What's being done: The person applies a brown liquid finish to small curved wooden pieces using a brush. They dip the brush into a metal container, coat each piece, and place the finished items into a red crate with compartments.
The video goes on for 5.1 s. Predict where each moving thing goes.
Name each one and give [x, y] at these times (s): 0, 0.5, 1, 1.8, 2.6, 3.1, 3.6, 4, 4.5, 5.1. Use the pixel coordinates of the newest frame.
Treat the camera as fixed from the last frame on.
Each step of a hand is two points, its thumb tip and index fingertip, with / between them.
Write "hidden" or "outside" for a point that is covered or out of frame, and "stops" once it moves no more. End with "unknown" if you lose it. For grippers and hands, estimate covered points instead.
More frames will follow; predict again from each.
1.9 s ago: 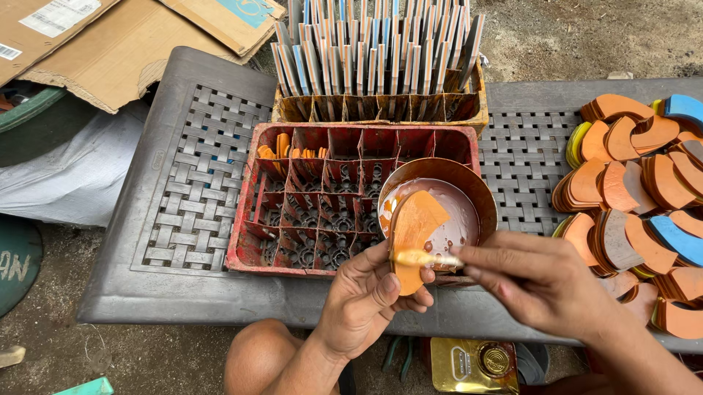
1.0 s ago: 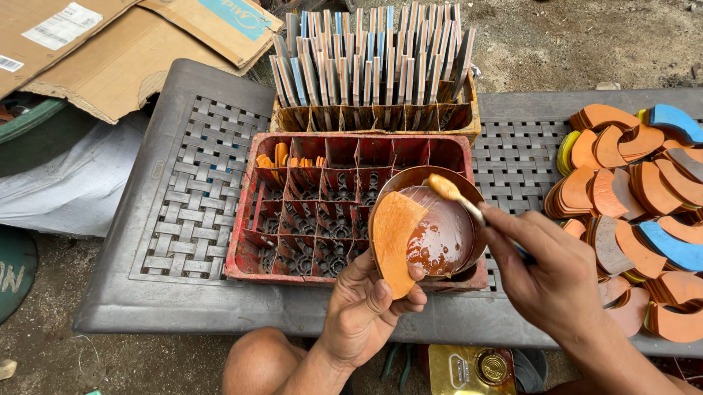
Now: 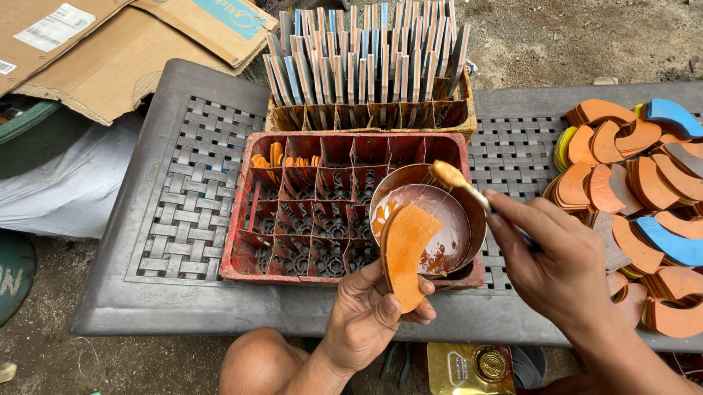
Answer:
toothbrush: [477, 195] [515, 197] [434, 246] [484, 217] [444, 216] [502, 195] [453, 264] [463, 234] [415, 251] [455, 206]
curved orange piece: [404, 253] [411, 243] [403, 231] [400, 233] [357, 202] [354, 203] [355, 202] [389, 225] [388, 219] [394, 225]
left hand: [393, 298]/[408, 254] [407, 289]/[398, 247] [392, 270]/[381, 266] [382, 269]/[375, 265] [350, 239]/[312, 212] [350, 240]/[312, 208] [352, 241]/[316, 203] [374, 260]/[354, 215] [373, 254]/[352, 240] [377, 256]/[358, 243]
right hand: [495, 222]/[494, 197] [529, 229]/[533, 198] [463, 275]/[453, 244] [504, 235]/[506, 209] [477, 229]/[460, 214] [523, 230]/[531, 207] [498, 278]/[495, 278] [498, 263]/[491, 235] [453, 271]/[436, 246] [481, 236]/[472, 208]

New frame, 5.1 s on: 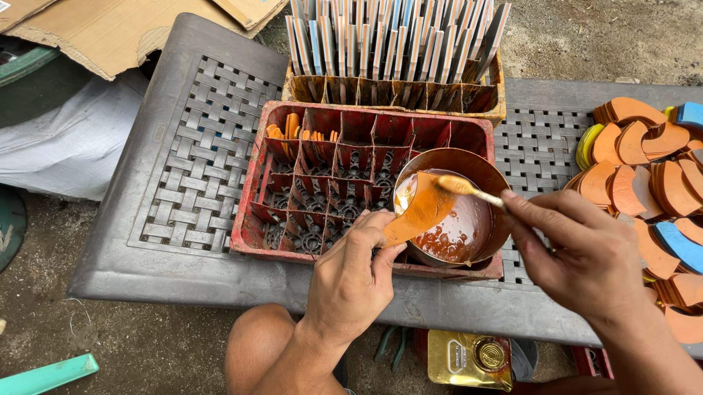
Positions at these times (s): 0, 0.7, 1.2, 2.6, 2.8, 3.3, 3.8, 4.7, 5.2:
toothbrush: [485, 196] [501, 198] [491, 226] [465, 238] [516, 184] [643, 166] [487, 289] [446, 204] [458, 241]
curved orange piece: [422, 212] [441, 223] [437, 229] [430, 209] [434, 215] [436, 226] [435, 275] [367, 206] [375, 206]
left hand: [399, 243]/[383, 227] [405, 249]/[398, 224] [399, 251]/[397, 224] [401, 244]/[380, 239] [404, 249]/[384, 248] [402, 255]/[393, 230] [414, 286]/[412, 225] [366, 230]/[382, 204] [381, 224]/[390, 204]
right hand: [510, 230]/[505, 200] [538, 229]/[528, 201] [532, 241]/[517, 211] [496, 255]/[494, 227] [535, 215]/[538, 188] [565, 199]/[607, 161] [475, 323]/[489, 290] [478, 222]/[473, 204] [474, 238]/[475, 236]

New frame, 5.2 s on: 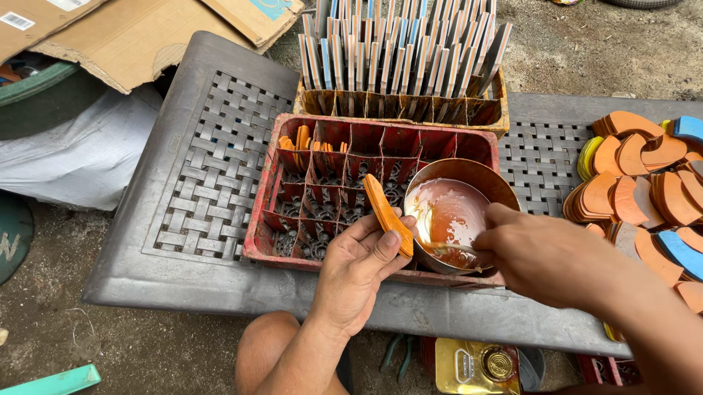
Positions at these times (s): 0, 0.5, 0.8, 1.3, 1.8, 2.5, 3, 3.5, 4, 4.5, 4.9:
toothbrush: [466, 250] [458, 265] [467, 268] [582, 217] [491, 257] [535, 204] [462, 265] [482, 253] [543, 203] [567, 251] [543, 263]
curved orange piece: [387, 215] [379, 211] [379, 213] [410, 246] [437, 272] [441, 271] [424, 251] [436, 255] [437, 257] [464, 288] [448, 293]
left hand: [392, 233]/[400, 214] [389, 229]/[391, 214] [387, 230]/[392, 217] [398, 271]/[429, 244] [426, 297]/[460, 268] [446, 307]/[458, 275] [432, 273]/[413, 235] [435, 280]/[422, 239] [436, 282]/[425, 241] [461, 324]/[459, 265] [435, 324]/[442, 272]
right hand: [481, 248]/[482, 245] [472, 298]/[471, 266] [497, 289]/[495, 283] [608, 238]/[596, 216] [512, 274]/[502, 253] [551, 228]/[558, 202] [489, 292]/[482, 261] [511, 275]/[502, 246] [550, 227]/[557, 204] [509, 281]/[500, 266] [492, 285]/[483, 272]

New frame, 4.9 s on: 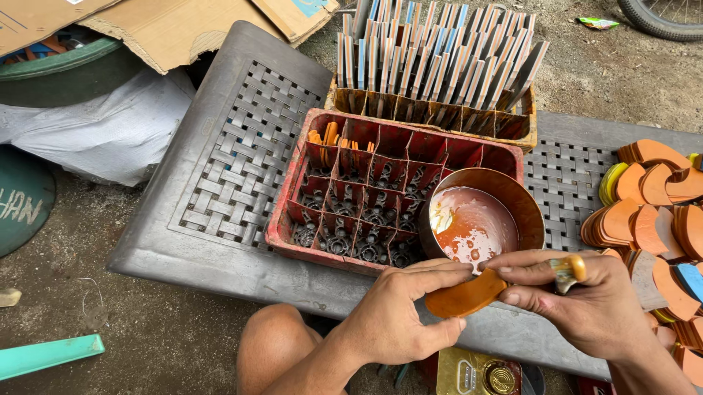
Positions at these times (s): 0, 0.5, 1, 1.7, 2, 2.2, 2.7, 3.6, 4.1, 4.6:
toothbrush: [567, 275] [446, 74] [375, 116] [371, 121] [384, 93] [568, 79] [596, 251] [620, 247] [573, 288] [575, 280]
curved orange piece: [466, 296] [398, 134] [381, 150] stops
curved orange piece: [604, 266] [604, 266] [604, 266] [604, 266] [604, 266] [604, 266] [604, 253] [611, 260] [542, 299] [526, 295]
left hand: [456, 324]/[466, 274] [353, 218]/[283, 158] [342, 194]/[301, 157] [352, 202]/[330, 176] [350, 201]/[328, 176] [356, 205]/[343, 183] [501, 356]/[496, 335] [508, 359]/[500, 338] [534, 328]/[537, 316] [517, 316]/[506, 306]
right hand: [512, 293]/[504, 279] [424, 120]/[420, 114] [377, 147]/[382, 144] [382, 152]/[389, 138] [388, 129]/[393, 123] [523, 140]/[535, 132] [587, 276]/[614, 270] [596, 278]/[619, 269] [528, 325]/[542, 299] [535, 315]/[533, 283]

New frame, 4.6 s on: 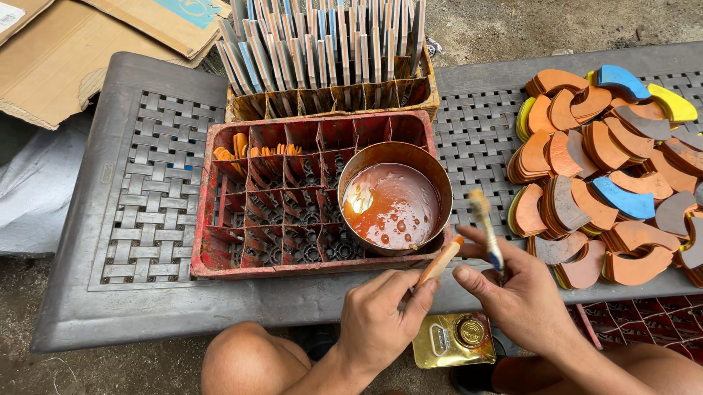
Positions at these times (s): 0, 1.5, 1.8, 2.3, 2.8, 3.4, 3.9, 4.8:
toothbrush: [489, 233] [405, 236] [408, 239] [405, 246] [428, 211] [404, 237] [393, 250] [408, 194]
curved orange piece: [439, 263] [343, 208] [342, 205] [317, 195] [309, 198] [351, 224] [359, 230] [362, 241]
left hand: [434, 286]/[425, 279] [354, 250]/[340, 227] [355, 246]/[341, 224] [325, 228]/[318, 211] [319, 227]/[311, 209] [335, 256]/[346, 210] [343, 270]/[352, 219] [346, 284]/[358, 225]
right hand: [460, 277]/[457, 246] [420, 234]/[404, 230] [437, 236]/[412, 233] [431, 273]/[419, 246] [470, 213]/[455, 222] [437, 256]/[420, 231] [425, 266]/[405, 242] [436, 213]/[425, 190]

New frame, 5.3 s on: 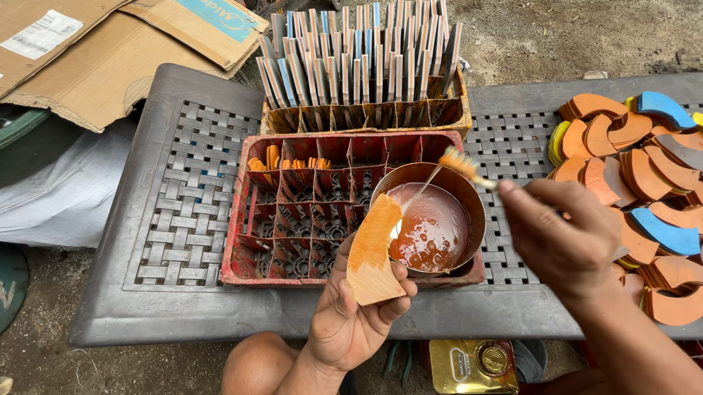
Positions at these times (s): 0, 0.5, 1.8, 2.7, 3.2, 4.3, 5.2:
toothbrush: [485, 182] [464, 242] [466, 212] [452, 232] [461, 301] [437, 203] [421, 263]
curved orange piece: [371, 250] [398, 246] [414, 254] [398, 243] [413, 299] [354, 243] [350, 235]
left hand: [344, 286]/[365, 231] [399, 281]/[377, 239] [409, 291]/[391, 252] [408, 281]/[371, 244] [391, 328]/[397, 260] [359, 257]/[378, 243] [355, 246]/[369, 237]
right hand: [507, 193]/[502, 179] [511, 263]/[489, 233] [503, 241]/[487, 215] [483, 252]/[467, 229] [475, 316]/[454, 295] [461, 225]/[458, 202] [446, 285]/[437, 265]

